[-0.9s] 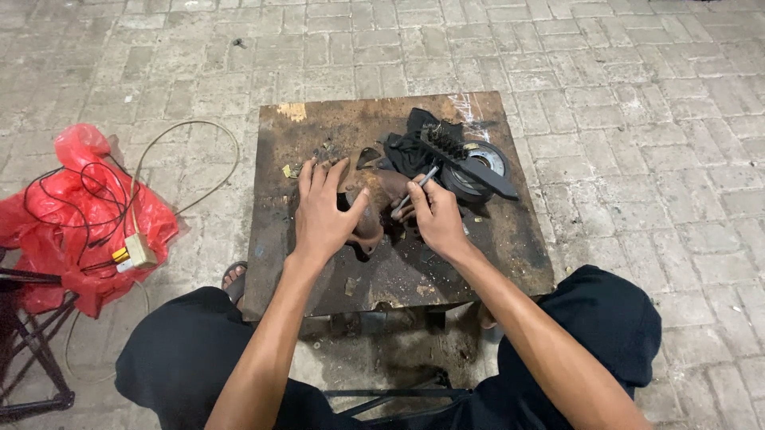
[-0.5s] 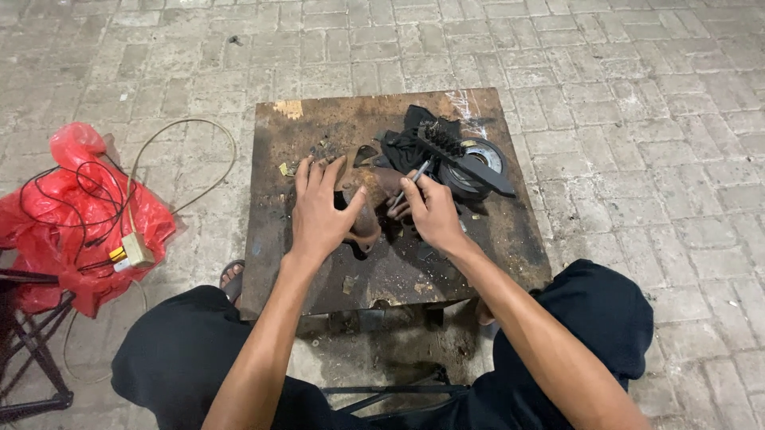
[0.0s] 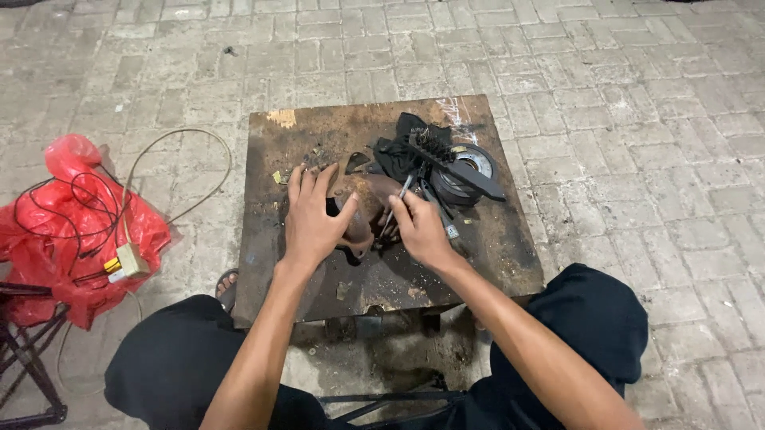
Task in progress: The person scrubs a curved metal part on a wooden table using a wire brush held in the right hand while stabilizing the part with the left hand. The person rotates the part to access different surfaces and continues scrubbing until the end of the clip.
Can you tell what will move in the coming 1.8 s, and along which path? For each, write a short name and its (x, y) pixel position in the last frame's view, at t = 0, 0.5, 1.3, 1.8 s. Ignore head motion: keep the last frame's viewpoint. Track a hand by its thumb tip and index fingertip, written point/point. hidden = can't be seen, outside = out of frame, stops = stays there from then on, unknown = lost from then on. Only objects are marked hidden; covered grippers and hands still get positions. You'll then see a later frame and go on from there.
thin metal scraping tool: (397, 203) (424, 186) (396, 213) (379, 198)
right hand: (397, 199)/(392, 211) (419, 177)/(414, 200) (376, 206)/(389, 216) (362, 200)/(384, 206)

